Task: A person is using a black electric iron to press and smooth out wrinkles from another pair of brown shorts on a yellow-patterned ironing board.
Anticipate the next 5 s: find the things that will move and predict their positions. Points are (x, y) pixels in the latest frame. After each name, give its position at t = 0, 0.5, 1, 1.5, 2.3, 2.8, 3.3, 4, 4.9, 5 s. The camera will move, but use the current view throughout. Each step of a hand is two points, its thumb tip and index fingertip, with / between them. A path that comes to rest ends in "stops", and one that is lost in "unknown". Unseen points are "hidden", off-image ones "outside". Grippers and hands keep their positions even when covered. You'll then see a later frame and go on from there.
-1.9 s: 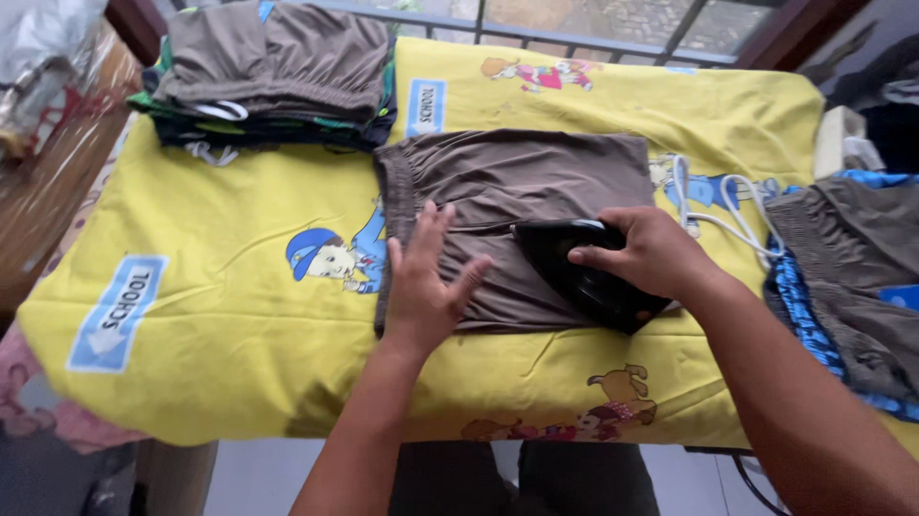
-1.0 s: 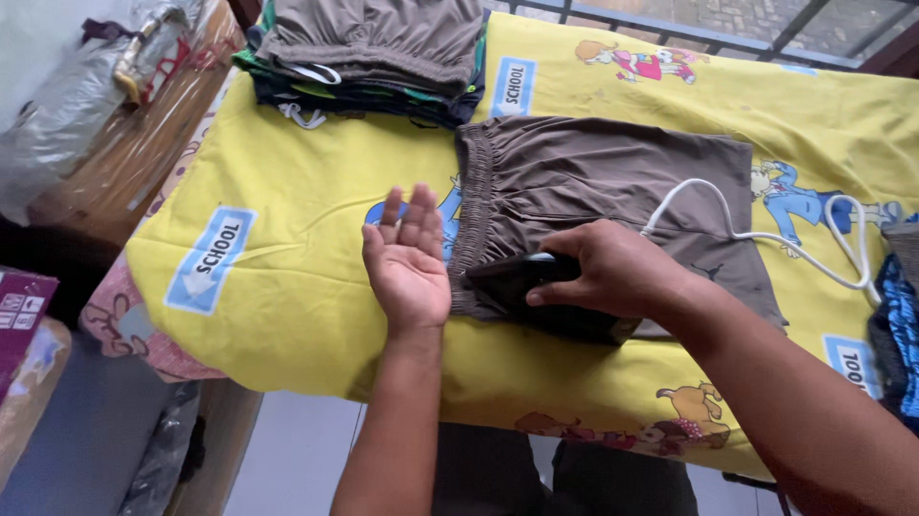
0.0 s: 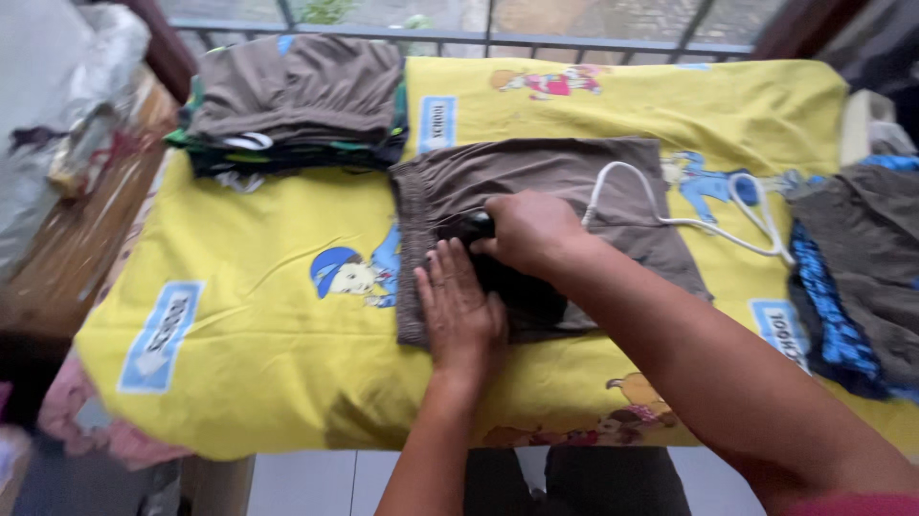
black electric iron: (510, 268) (635, 262) (666, 227) (721, 267) (696, 273) (648, 229) (655, 244) (617, 283) (526, 312) (513, 316)
brown shorts: (538, 236) (538, 236) (538, 236) (538, 236) (517, 244) (533, 244) (533, 244) (523, 241) (537, 236) (536, 234)
left hand: (496, 302)/(456, 243) (506, 304)/(474, 255) (509, 299)/(495, 249) (664, 319)/(655, 315) (477, 197)/(466, 194) (640, 363)/(618, 304) (625, 379)/(598, 313) (504, 322)/(492, 317) (442, 283)/(441, 277) (442, 279)/(439, 274)
right hand: (475, 245)/(496, 227) (620, 239)/(647, 223) (647, 183)/(683, 181) (722, 226)/(756, 228) (678, 221)/(694, 241) (632, 172)/(655, 183) (636, 187)/(659, 209) (595, 277)/(603, 254) (520, 324)/(519, 297) (507, 330)/(505, 301)

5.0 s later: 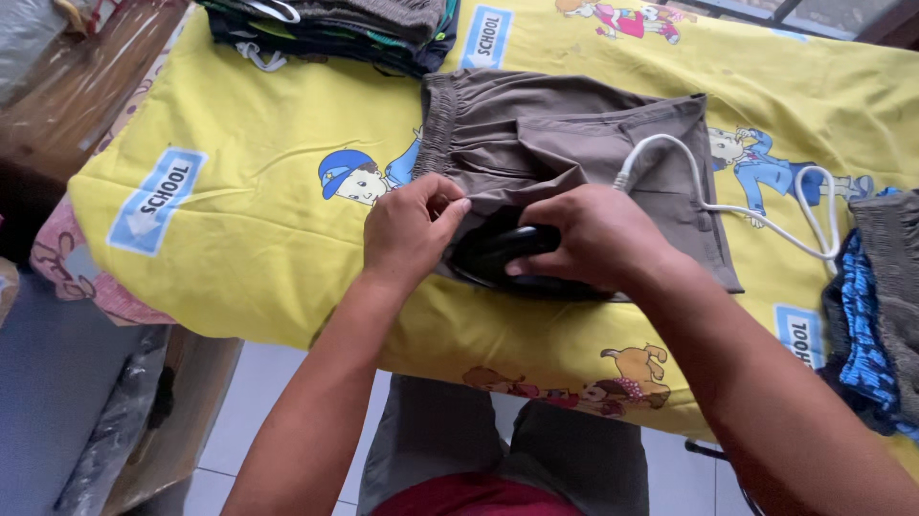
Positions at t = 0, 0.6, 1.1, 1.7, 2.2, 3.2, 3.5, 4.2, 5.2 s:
black electric iron: (528, 258) (656, 270) (701, 185) (702, 204) (691, 230) (675, 202) (683, 206) (673, 193) (700, 213)
brown shorts: (572, 179) (565, 183) (565, 183) (576, 190) (561, 191) (566, 190) (569, 203) (567, 201) (566, 213)
left hand: (462, 204)/(459, 198) (669, 321)/(651, 229) (650, 348)/(637, 263) (593, 172)/(599, 161) (557, 126)/(550, 127) (650, 394)/(610, 366) (571, 157)/(616, 91) (604, 137)/(619, 133) (505, 105)/(491, 99)
right hand: (519, 271)/(523, 241) (638, 238)/(650, 232) (677, 130)/(727, 139) (676, 164)/(720, 183) (686, 181)/(709, 187) (664, 149)/(695, 157) (666, 151)/(689, 155) (668, 145)/(692, 152) (684, 193)/(703, 178)

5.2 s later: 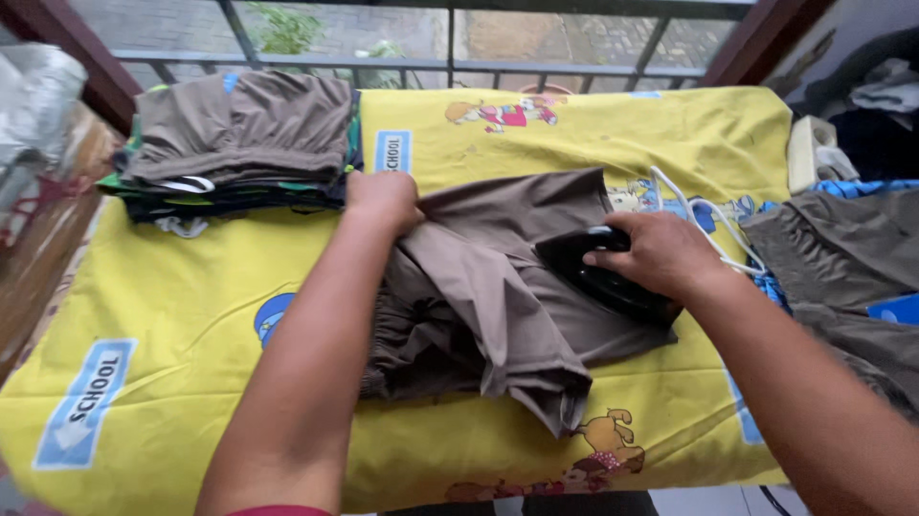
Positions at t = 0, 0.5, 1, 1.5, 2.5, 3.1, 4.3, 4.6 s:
black electric iron: (610, 272) (553, 243) (526, 245) (501, 223) (434, 216) (482, 225) (575, 245) (552, 242)
brown shorts: (503, 287) (493, 289) (489, 291) (473, 295) (463, 300) (465, 295) (484, 289) (485, 292)
left hand: (418, 208)/(405, 204) (390, 204)/(387, 181) (372, 214)/(373, 191) (356, 228)/(351, 189) (322, 223)/(324, 216) (337, 224)/(348, 216) (361, 204)/(352, 210) (355, 214)/(350, 214)
right hand: (590, 259)/(604, 240) (531, 230)/(553, 209) (498, 238)/(510, 213) (467, 211)/(489, 194) (402, 205)/(428, 187) (445, 207)/(468, 188) (560, 153)/(572, 147) (519, 226)/(527, 201)

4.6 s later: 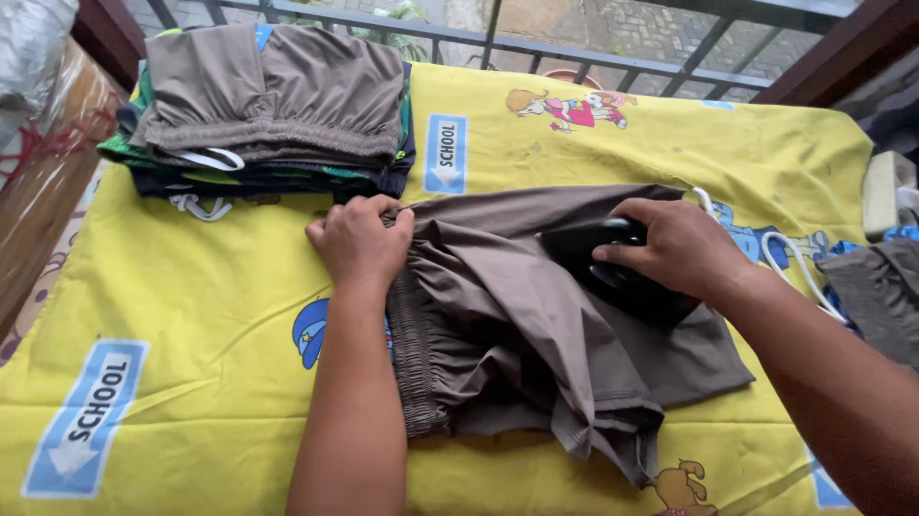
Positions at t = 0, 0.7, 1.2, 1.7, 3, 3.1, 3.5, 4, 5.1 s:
black electric iron: (625, 268) (480, 222) (664, 235) (744, 232) (765, 237) (765, 237) (765, 237) (765, 237) (754, 235)
brown shorts: (546, 315) (531, 320) (543, 315) (544, 312) (547, 296) (561, 298) (541, 314) (480, 306) (479, 314)
left hand: (408, 214)/(399, 212) (397, 212)/(390, 210) (401, 214)/(390, 210) (399, 229)/(394, 203) (570, 379)/(567, 294) (598, 412)/(571, 319) (557, 340)/(511, 277) (439, 319)/(420, 299) (587, 471)/(584, 394)
right hand: (602, 253)/(608, 222) (451, 214)/(470, 190) (645, 207)/(671, 192) (709, 192)/(756, 158) (683, 349)/(714, 323) (695, 337)/(699, 316) (608, 284)/(612, 245) (468, 301)/(471, 257) (743, 208)/(784, 192)

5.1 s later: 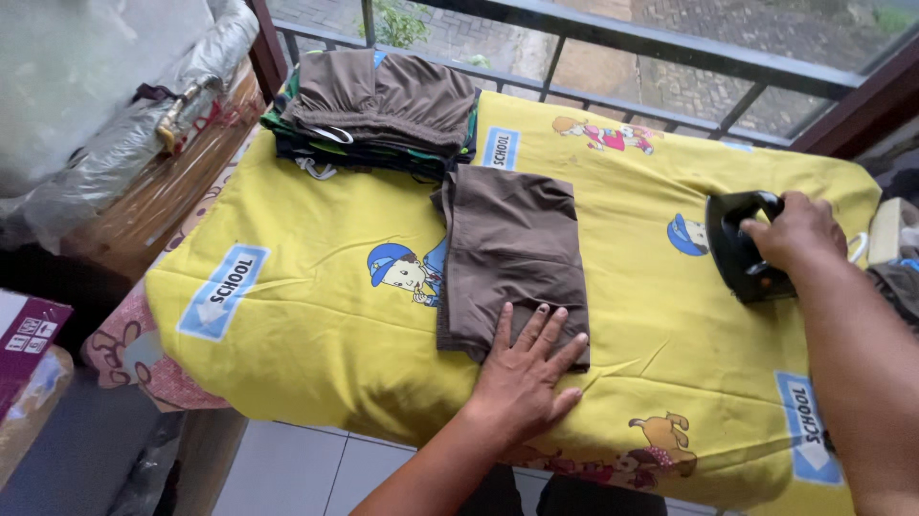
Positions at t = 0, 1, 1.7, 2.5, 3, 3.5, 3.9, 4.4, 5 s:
black electric iron: (752, 244) (570, 235) (554, 315) (515, 327) (491, 226) (536, 221) (573, 295) (580, 296) (576, 215)
left hand: (583, 397)/(586, 336) (572, 368)/(518, 285) (486, 314)/(467, 260) (485, 305)/(460, 251) (515, 329)/(483, 286) (514, 328)/(485, 286) (515, 329)/(484, 284) (496, 312)/(461, 266) (480, 307)/(455, 293)
right hand: (742, 219)/(780, 211) (566, 196)/(565, 174) (545, 308)/(543, 267) (496, 317)/(487, 283) (480, 212)/(497, 191) (522, 205)/(538, 191) (561, 252)/(589, 254) (566, 252)/(596, 252) (567, 177)/(591, 175)

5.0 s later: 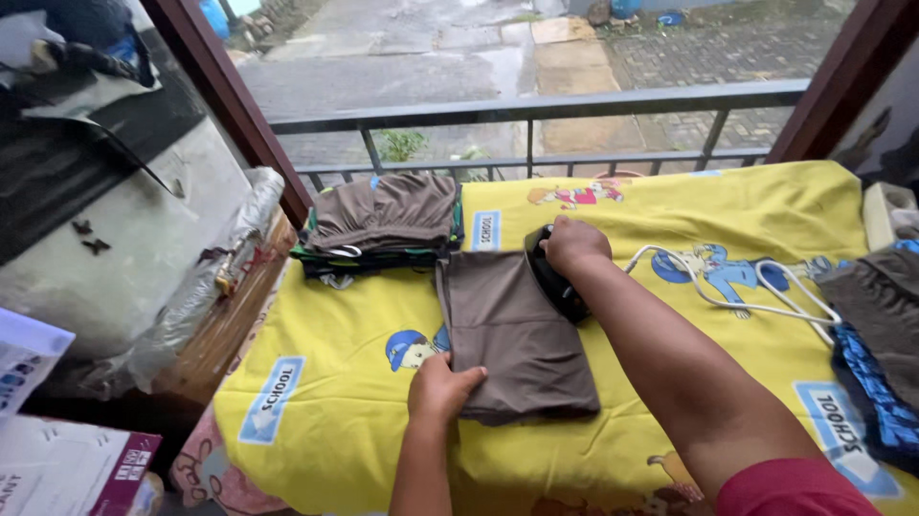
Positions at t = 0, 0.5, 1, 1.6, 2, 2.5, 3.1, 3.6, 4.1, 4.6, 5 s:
black electric iron: (557, 272) (624, 299) (676, 294) (673, 272) (610, 308) (612, 304) (608, 295) (608, 268) (569, 306) (569, 301) (525, 311)
brown shorts: (514, 334) (510, 329) (492, 251) (549, 313) (539, 322) (536, 327) (544, 329) (551, 325) (536, 332) (542, 328) (531, 327)
left hand: (484, 373)/(464, 364) (482, 339)/(472, 336) (500, 247)/(502, 204) (543, 366)/(565, 342) (540, 379)/(563, 354) (466, 311)/(433, 304) (457, 304)/(435, 296) (459, 301)/(439, 283) (452, 300)/(435, 286) stops
right hand: (540, 242)/(563, 235) (603, 277)/(620, 264) (664, 258)/(687, 246) (661, 243)/(684, 232) (584, 271)/(606, 265) (590, 272)/(620, 267) (592, 258)/(619, 253) (590, 231)/(610, 244) (540, 271)/(569, 268) (546, 271)/(565, 273) (500, 282)/(527, 276)

